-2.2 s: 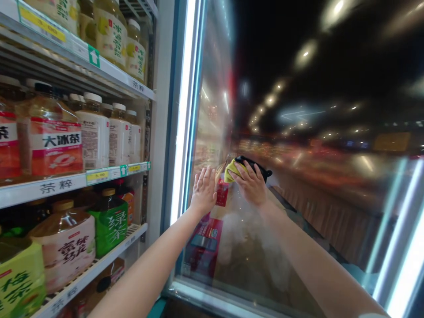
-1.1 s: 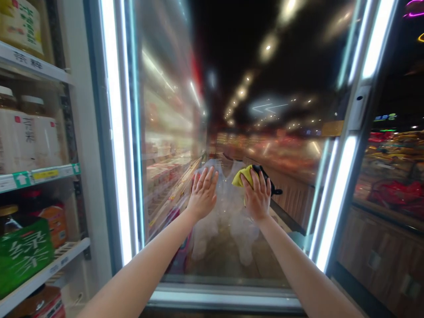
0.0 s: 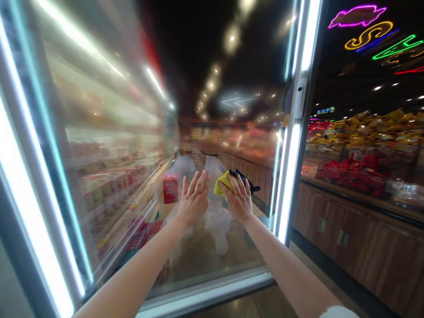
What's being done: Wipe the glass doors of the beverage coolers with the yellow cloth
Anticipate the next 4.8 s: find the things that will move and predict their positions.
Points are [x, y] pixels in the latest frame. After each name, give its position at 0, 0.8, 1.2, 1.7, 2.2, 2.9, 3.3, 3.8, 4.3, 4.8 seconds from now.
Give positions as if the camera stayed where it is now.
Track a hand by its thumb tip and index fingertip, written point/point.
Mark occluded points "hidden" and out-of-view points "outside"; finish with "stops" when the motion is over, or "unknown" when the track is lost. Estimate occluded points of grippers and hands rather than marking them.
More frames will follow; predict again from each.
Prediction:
yellow and black cleaning cloth: [228, 182] [269, 177] [271, 175] [267, 157] [260, 155] [253, 148] [243, 163] [222, 162] [202, 165] [181, 165]
left hand: [204, 198]/[210, 176] [226, 201]/[237, 182] [237, 196]/[247, 178] [239, 191]/[250, 172] [229, 189]/[238, 170] [211, 188]/[216, 167] [199, 191]/[204, 170] [184, 193]/[187, 171] [168, 197]/[168, 175] [154, 205]/[147, 181]
right hand: [230, 191]/[223, 180] [268, 181]/[268, 167] [270, 181]/[271, 167] [267, 165]/[267, 152] [260, 162]/[258, 150] [249, 157]/[249, 143] [240, 170]/[233, 161] [221, 168]/[213, 159] [202, 174]/[190, 165] [180, 176]/[167, 167]

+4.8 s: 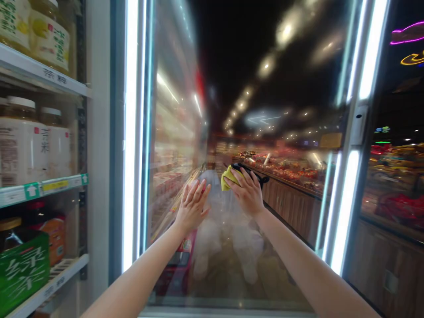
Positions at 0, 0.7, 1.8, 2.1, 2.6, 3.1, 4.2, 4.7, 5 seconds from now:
yellow and black cleaning cloth: [236, 176] [225, 172] [182, 164] [159, 173] [153, 174] [155, 165] [198, 165] [220, 166] [246, 151]
left hand: [208, 208]/[208, 186] [187, 211]/[185, 189] [162, 222]/[158, 199] [159, 226]/[156, 202] [151, 230]/[151, 205] [152, 222]/[151, 199] [183, 197]/[178, 176] [203, 188]/[202, 168] [212, 184]/[212, 164]
right hand: [233, 185]/[225, 176] [220, 182]/[212, 173] [175, 175]/[167, 168] [150, 185]/[143, 181] [142, 185]/[139, 183] [147, 173]/[141, 172] [195, 174]/[184, 166] [217, 175]/[209, 165] [240, 162]/[237, 149]

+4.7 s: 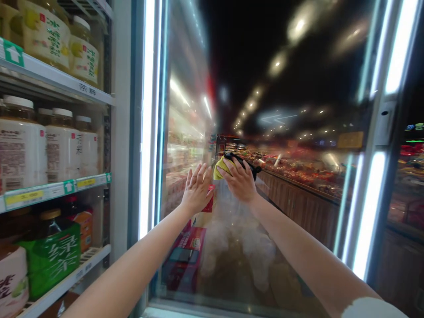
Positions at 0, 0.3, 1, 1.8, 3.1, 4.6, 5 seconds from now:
yellow and black cleaning cloth: [229, 166] [255, 151] [278, 165] [326, 157] [341, 188] [363, 237] [362, 203]
left hand: [212, 187]/[211, 168] [221, 184]/[221, 165] [242, 181]/[240, 160] [274, 184]/[280, 164] [307, 203]/[319, 183] [332, 233]/[344, 218] [321, 221]/[342, 206]
right hand: [226, 175]/[218, 166] [249, 163]/[246, 150] [273, 174]/[272, 160] [319, 167]/[320, 151] [341, 199]/[341, 182] [356, 246]/[353, 232] [360, 212]/[352, 199]

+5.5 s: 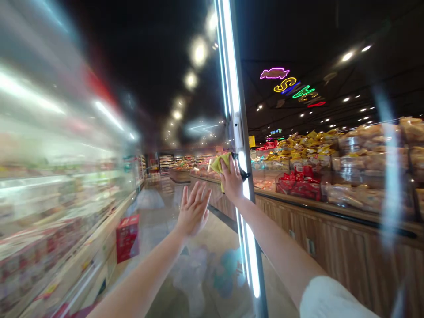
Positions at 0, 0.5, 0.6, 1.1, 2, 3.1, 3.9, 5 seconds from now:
yellow and black cleaning cloth: [223, 164] [213, 163] [220, 160] [209, 161] [159, 172] [127, 172] [36, 176] outside
left hand: [206, 209]/[212, 190] [188, 204]/[194, 183] [183, 204]/[189, 184] [163, 206]/[167, 183] [112, 220]/[110, 192] [50, 244]/[44, 210] [4, 263]/outside outside
right hand: [224, 172]/[221, 158] [213, 170]/[209, 158] [218, 166]/[215, 154] [206, 167]/[204, 156] [158, 181]/[150, 170] [119, 183]/[110, 170] [25, 195]/[15, 180] outside

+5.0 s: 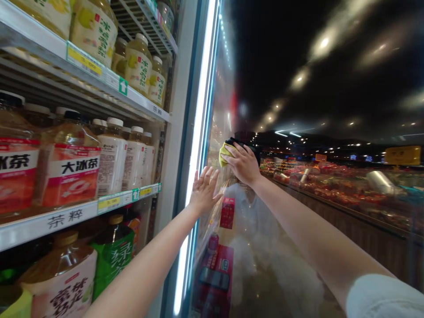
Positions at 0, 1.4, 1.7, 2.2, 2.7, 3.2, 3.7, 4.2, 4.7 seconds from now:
yellow and black cleaning cloth: [233, 153] [216, 145] [225, 132] [251, 130] [281, 128] [322, 129] [359, 133] [399, 135] outside
left hand: [220, 193]/[218, 171] [213, 194]/[208, 173] [221, 185]/[215, 164] [237, 182]/[232, 161] [256, 180]/[256, 159] [278, 183]/[284, 161] [300, 185]/[312, 163] [328, 188]/[344, 166] [350, 193]/[369, 171]
right hand: [228, 160]/[221, 154] [212, 150]/[207, 143] [221, 144]/[216, 135] [248, 143]/[243, 133] [277, 142]/[273, 129] [314, 144]/[312, 128] [350, 147]/[349, 131] [386, 148]/[390, 130] [416, 146]/[423, 129]

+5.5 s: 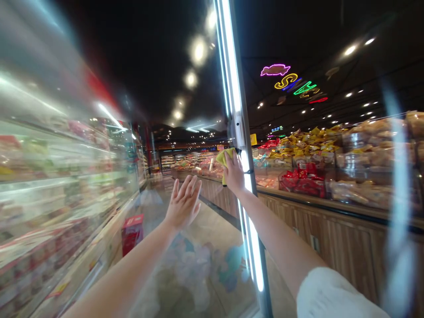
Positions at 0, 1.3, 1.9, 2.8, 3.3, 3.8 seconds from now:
yellow and black cleaning cloth: [227, 159] [224, 151] [219, 138] [208, 137] [207, 145] [196, 148]
left hand: [199, 202]/[202, 182] [214, 174]/[211, 153] [203, 167]/[205, 143] [185, 154]/[190, 131] [176, 157]/[184, 138] [138, 163]/[155, 143]
right hand: [227, 168]/[225, 154] [222, 156]/[222, 142] [218, 149]/[217, 136] [209, 146]/[202, 133] [211, 154]/[201, 141] [201, 157]/[194, 141]

